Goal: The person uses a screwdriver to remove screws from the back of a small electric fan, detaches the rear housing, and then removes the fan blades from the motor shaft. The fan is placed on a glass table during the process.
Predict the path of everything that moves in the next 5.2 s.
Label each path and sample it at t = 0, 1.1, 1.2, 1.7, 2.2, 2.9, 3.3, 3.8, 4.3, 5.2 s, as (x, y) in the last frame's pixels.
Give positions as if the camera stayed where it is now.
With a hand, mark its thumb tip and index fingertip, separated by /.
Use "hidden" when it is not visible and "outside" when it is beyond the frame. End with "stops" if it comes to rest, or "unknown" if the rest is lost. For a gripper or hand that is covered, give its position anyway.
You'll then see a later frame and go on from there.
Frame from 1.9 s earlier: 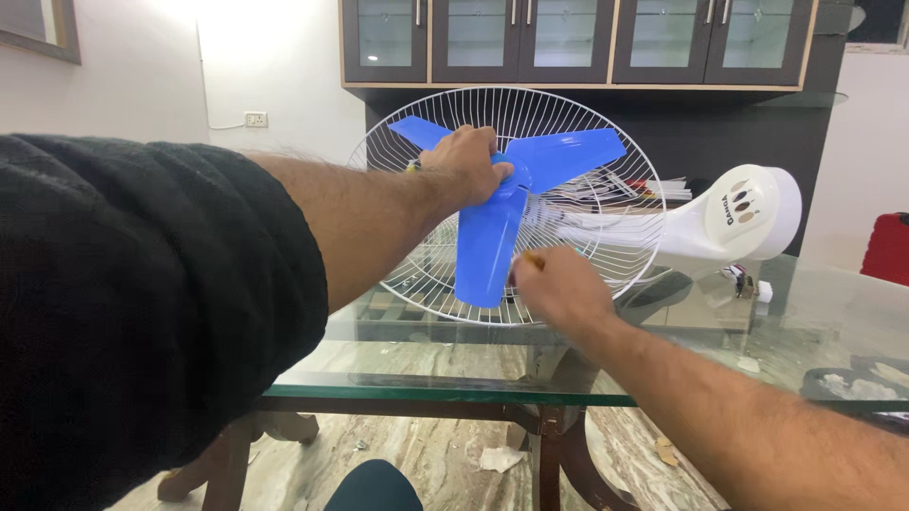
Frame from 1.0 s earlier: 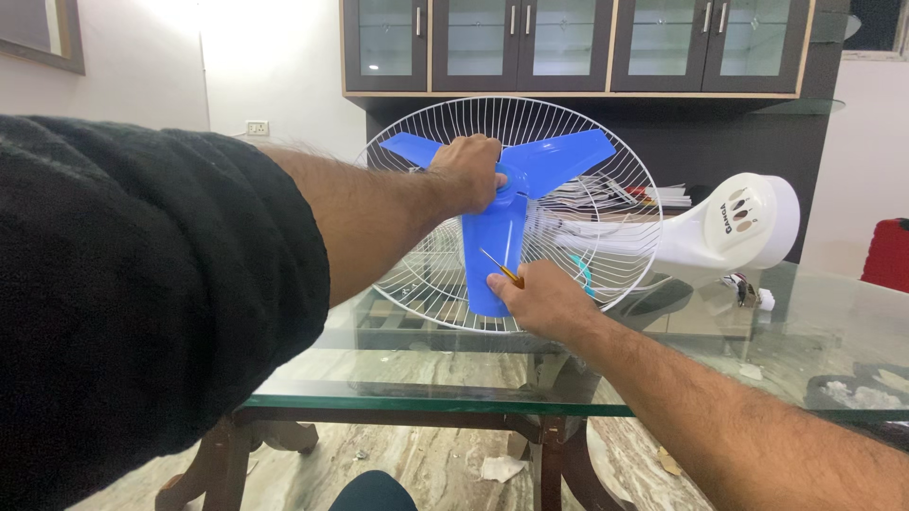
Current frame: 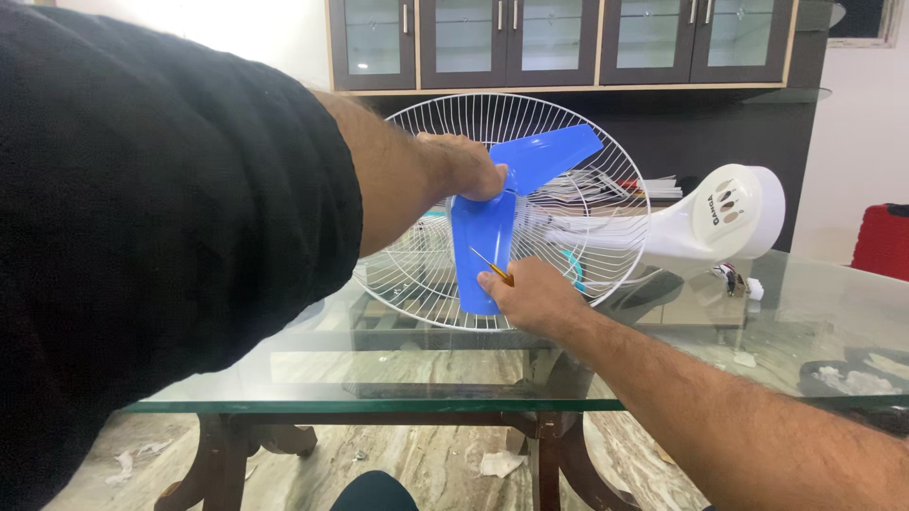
left hand: (506, 170)/(476, 171) (507, 163)/(477, 172) (504, 165)/(473, 175) (502, 166)/(471, 192) (500, 187)/(487, 159) (490, 186)/(466, 171) (482, 181)/(455, 176) (473, 160)/(459, 170) (463, 183)/(460, 180) (471, 181)/(460, 184)

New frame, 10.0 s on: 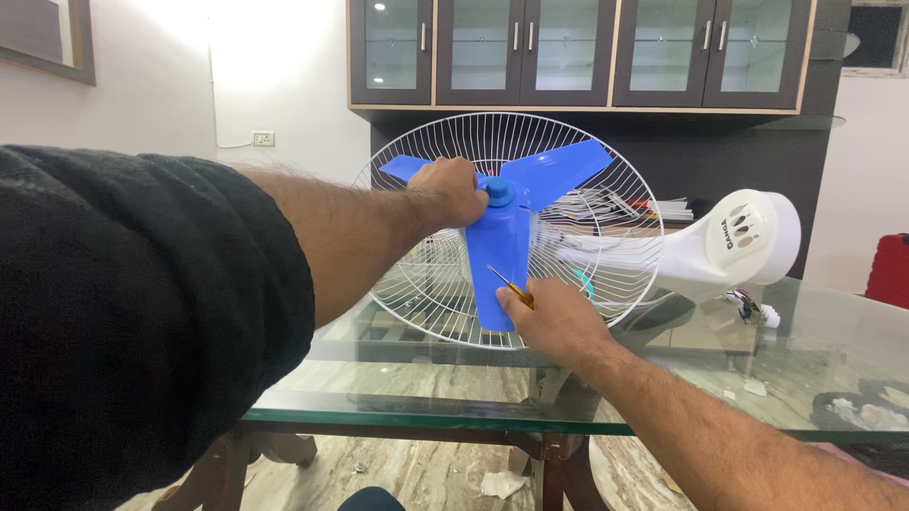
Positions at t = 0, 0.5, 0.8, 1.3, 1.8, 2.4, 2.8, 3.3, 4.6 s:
yellow-handled screwdriver: (514, 288) (514, 290) (514, 291) (517, 298) (526, 262) (542, 211) (552, 215) (549, 237) (554, 236)
left hand: (483, 198)/(469, 200) (486, 201)/(469, 200) (495, 202)/(466, 202) (499, 210)/(471, 207) (503, 195)/(493, 174) (516, 198)/(498, 180) (518, 190)/(503, 166) (512, 201)/(496, 177) (483, 189)/(472, 171)
right hand: (502, 296)/(522, 330) (501, 297)/(522, 331) (501, 297)/(522, 331) (503, 303)/(525, 337) (508, 275)/(537, 312) (518, 217)/(517, 242) (526, 216)/(519, 238) (523, 234)/(515, 259) (530, 234)/(526, 263)

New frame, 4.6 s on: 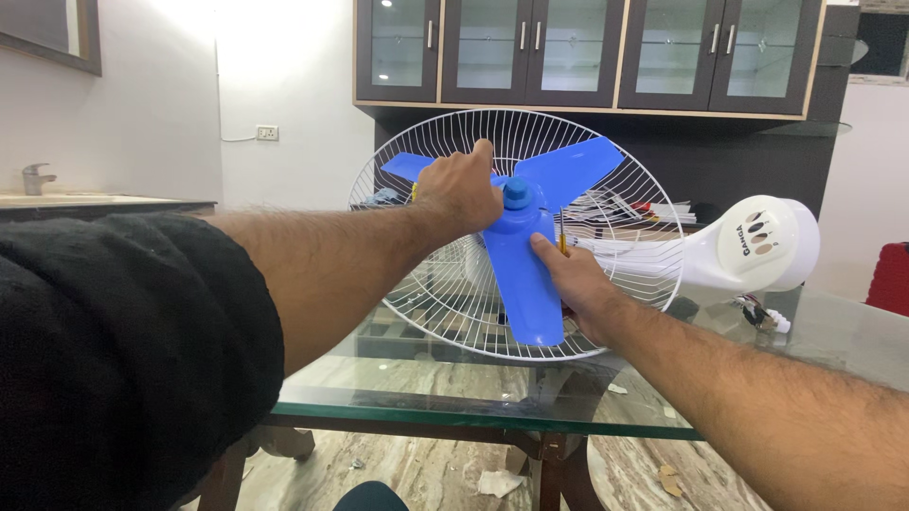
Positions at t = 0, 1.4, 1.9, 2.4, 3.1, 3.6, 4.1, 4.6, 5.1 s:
left hand: (491, 191)/(480, 173) (492, 197)/(480, 181) (493, 192)/(480, 187) (500, 197)/(482, 187) (512, 205)/(481, 192) (514, 207)/(478, 198) stops

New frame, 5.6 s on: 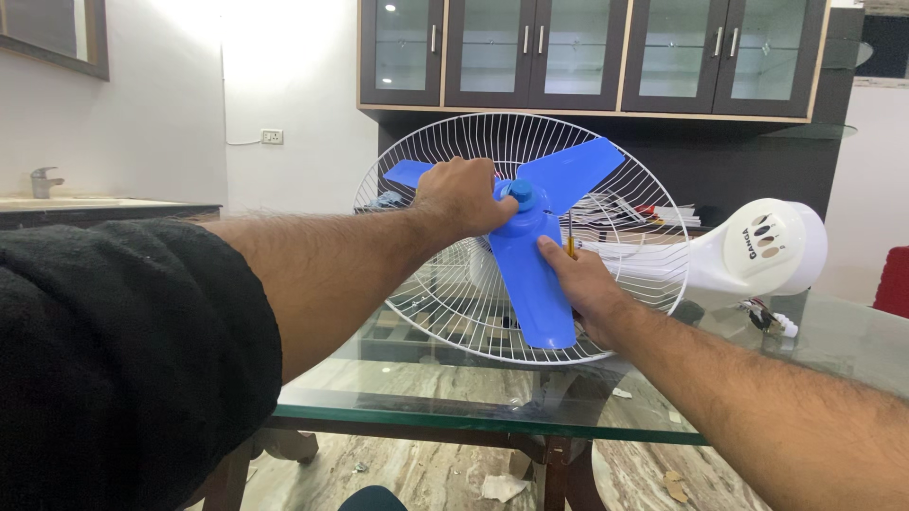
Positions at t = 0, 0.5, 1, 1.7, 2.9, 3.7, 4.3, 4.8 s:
blue blade locking cap: (520, 193) (519, 193) (518, 192) (520, 192) (519, 190) (480, 143) (294, 296) (344, 290)
left hand: (510, 206)/(483, 199) (503, 201)/(481, 196) (509, 200)/(484, 194) (514, 205)/(483, 204) (517, 206)/(484, 188) (490, 148)/(464, 144) (307, 292)/(286, 290) (345, 184)/(341, 181)

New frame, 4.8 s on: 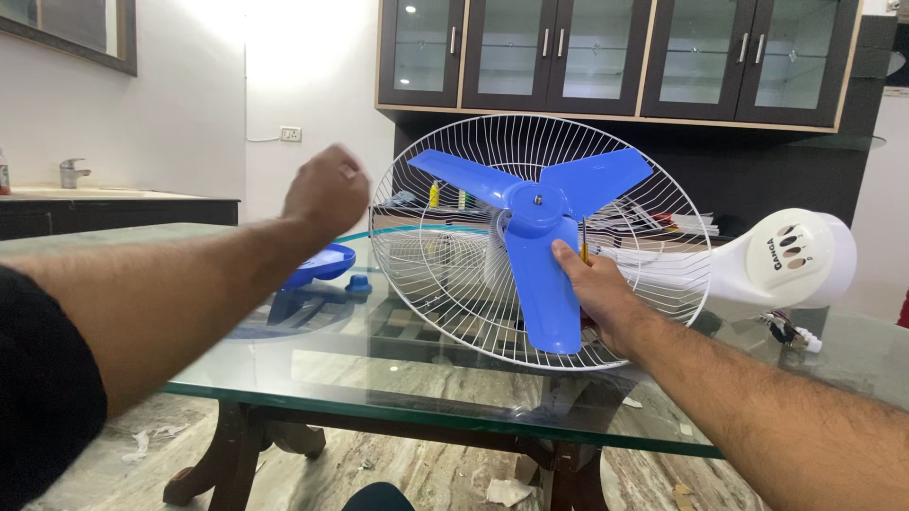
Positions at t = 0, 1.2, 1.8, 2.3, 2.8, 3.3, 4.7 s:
yellow-handled screwdriver: (584, 248) (586, 244) (587, 244) (590, 244) (594, 243) (580, 220) (584, 220)
left hand: (362, 179)/(359, 175) (521, 266)/(515, 255) (518, 289)/(515, 252) (521, 285)/(516, 252) (523, 260)/(526, 272) (515, 301)/(517, 265) (520, 299)/(514, 292)
right hand: (561, 245)/(555, 275) (557, 239)/(548, 270) (556, 239)/(547, 273) (557, 236)/(549, 275) (565, 239)/(562, 258) (549, 232)/(543, 239) (548, 225)/(542, 239)

